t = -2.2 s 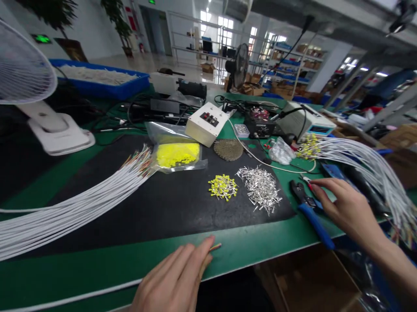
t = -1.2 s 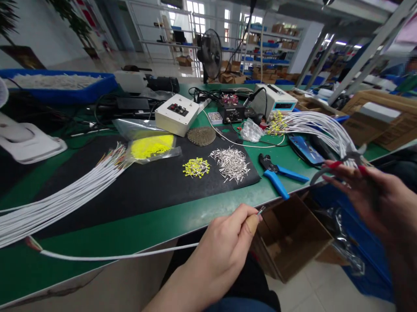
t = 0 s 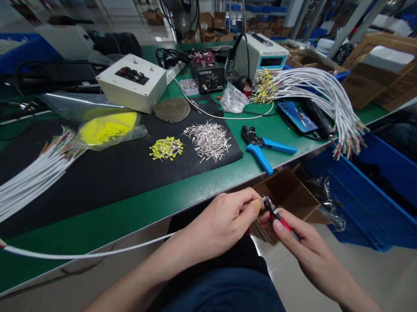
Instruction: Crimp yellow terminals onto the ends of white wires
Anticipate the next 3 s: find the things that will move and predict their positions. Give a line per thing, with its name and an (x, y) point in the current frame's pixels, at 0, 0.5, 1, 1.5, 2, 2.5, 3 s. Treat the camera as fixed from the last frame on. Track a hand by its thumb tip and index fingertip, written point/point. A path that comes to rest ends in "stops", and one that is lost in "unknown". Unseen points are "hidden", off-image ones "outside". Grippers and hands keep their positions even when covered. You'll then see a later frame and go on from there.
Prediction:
red-handled wire cutters: (276, 216) (276, 217) (276, 217) (277, 218) (280, 221) (283, 223) (289, 225)
white multi-core cable: (117, 251) (107, 255) (99, 261) hidden hidden hidden hidden
left hand: (260, 203)/(265, 217) (259, 204)/(263, 218) (262, 205)/(265, 218) (265, 207)/(265, 221) (269, 209)/(267, 224) (272, 210)/(268, 226) (281, 214)/(277, 227)
right hand: (272, 223)/(264, 229) (271, 224)/(277, 245) (270, 224)/(282, 246) (271, 226)/(281, 248) (273, 228)/(281, 250) (276, 230)/(284, 253) (282, 230)/(289, 251)

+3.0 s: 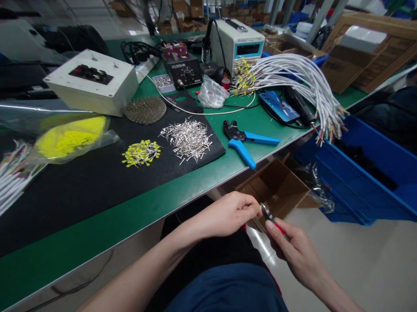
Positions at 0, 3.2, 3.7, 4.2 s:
red-handled wire cutters: (272, 220) (242, 121) stops
left hand: (263, 210)/(262, 222) (124, 163)/(126, 167) (115, 159)/(125, 160) (121, 291)/(133, 275)

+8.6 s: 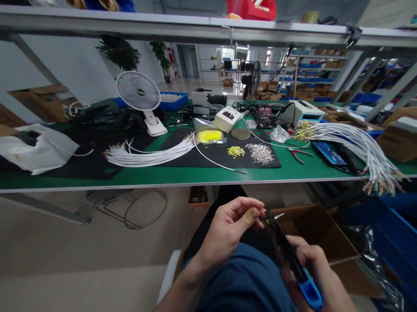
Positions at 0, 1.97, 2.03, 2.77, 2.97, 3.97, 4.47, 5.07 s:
blue-handled crimping tool: (290, 258) (289, 260) hidden hidden hidden (310, 214) (313, 214) (298, 237)
white multi-core cable: (210, 160) (210, 160) (210, 160) (210, 160) (211, 159) (231, 245) (232, 241) hidden
yellow crimp terminal: (268, 220) (280, 215) (281, 215) hidden hidden (308, 176) (313, 178) (285, 203)
left hand: (260, 211)/(264, 207) (276, 214)/(276, 213) (275, 212)/(275, 211) (258, 192)/(261, 193) (241, 172)/(242, 171) (283, 239)/(283, 236) (281, 232)/(282, 233) (278, 205)/(280, 204)
right hand: (291, 276)/(296, 268) (303, 284)/outside unknown

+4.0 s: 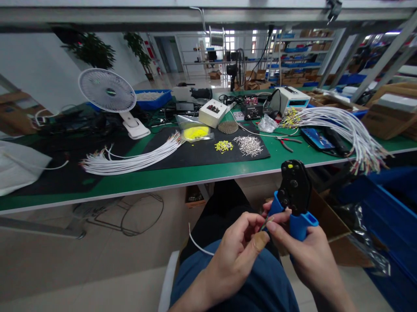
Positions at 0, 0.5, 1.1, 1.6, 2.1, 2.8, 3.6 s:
blue-handled crimping tool: (294, 204) (297, 204) (284, 228) (281, 231) (277, 232) stops
yellow crimp terminal: (290, 166) (295, 167) (271, 195) (267, 198) (266, 208) (267, 211) (268, 214)
left hand: (267, 233)/(268, 229) (265, 227)/(267, 227) (259, 201)/(261, 199) (255, 205)/(257, 205) (255, 213)/(258, 215) (251, 216)/(255, 214) (264, 219)/(268, 222)
right hand: (269, 223)/(269, 223) (273, 223)/(272, 225) (268, 246)/(263, 240) (265, 247)/(262, 238) (280, 248)/(275, 214) (278, 244)/(275, 217) (272, 240)/(267, 219)

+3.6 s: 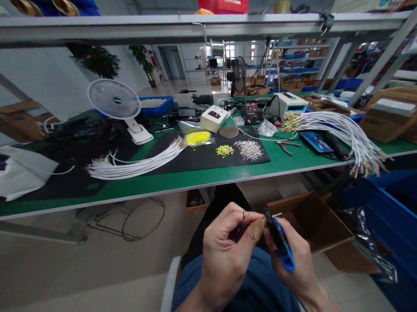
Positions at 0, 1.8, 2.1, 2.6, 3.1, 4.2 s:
blue-handled crimping tool: (279, 237) (310, 217) (313, 220) (315, 218) (319, 218) (303, 215)
white multi-core cable: hidden hidden (156, 171) (175, 174) stops
yellow crimp terminal: (268, 218) hidden (231, 174) (233, 167) stops
right hand: (273, 244)/(268, 222) (290, 227)/(286, 208) (296, 227)/(291, 208) (298, 224)/(295, 206) (302, 225)/(298, 207) (270, 230)/(282, 200)

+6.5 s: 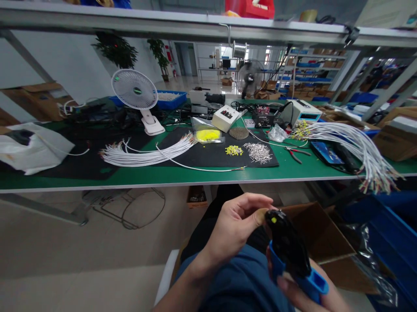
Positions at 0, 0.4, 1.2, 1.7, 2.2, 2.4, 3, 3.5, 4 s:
blue-handled crimping tool: (292, 253) (288, 248) (314, 229) (311, 210) (314, 212) (313, 212) (308, 212) (336, 222) (303, 226)
white multi-core cable: (195, 169) (195, 169) (194, 169) (229, 225) (228, 247) (228, 248) (227, 248) (233, 244) (221, 232)
yellow crimp terminal: (242, 168) (242, 168) (241, 169) (284, 216) (289, 221) (289, 221) (277, 210) (277, 208) (259, 180)
yellow crimp terminal: (274, 220) (264, 219) (304, 196) (311, 174) (314, 176) (315, 176) (308, 175) (348, 179) (299, 188)
left hand: (272, 211)/(272, 204) (262, 209)/(262, 207) (236, 171)/(235, 172) (274, 232)/(276, 232) (277, 231)/(278, 233) (276, 230)/(277, 232) (282, 234)/(282, 238) (287, 233)/(290, 231) (273, 206)/(273, 205)
right hand: (283, 285)/(271, 257) (312, 280)/(293, 231) (301, 237)/(296, 235) (279, 226)/(278, 222) (283, 227)/(280, 227) (282, 229)/(281, 227) (282, 228)/(280, 229) (291, 231)/(292, 228) (292, 239)/(282, 243)

